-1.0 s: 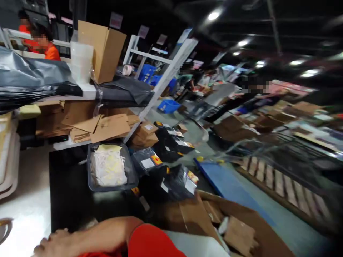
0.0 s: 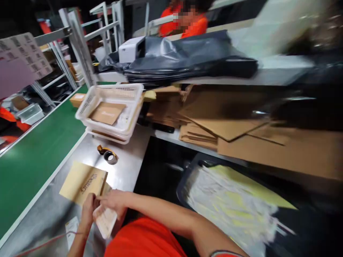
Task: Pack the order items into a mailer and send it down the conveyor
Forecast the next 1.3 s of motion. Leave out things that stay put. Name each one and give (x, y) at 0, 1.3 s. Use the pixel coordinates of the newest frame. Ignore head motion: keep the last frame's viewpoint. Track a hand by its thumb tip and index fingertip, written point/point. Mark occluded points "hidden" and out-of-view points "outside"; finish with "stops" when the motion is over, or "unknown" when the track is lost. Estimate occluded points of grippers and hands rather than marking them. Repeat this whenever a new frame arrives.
bunch of pale pink sachets: (106, 219) (104, 200)
left hand: (102, 197)/(101, 202) (96, 202)/(100, 198)

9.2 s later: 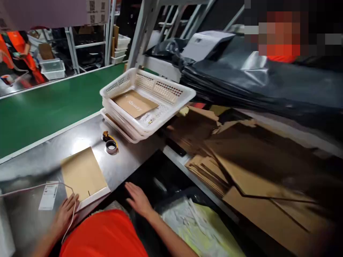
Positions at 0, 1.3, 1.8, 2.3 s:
white shipping label: (49, 196) (52, 191) (62, 194) (77, 199)
left hand: (77, 212)/(82, 203) (58, 202)/(59, 194) unknown

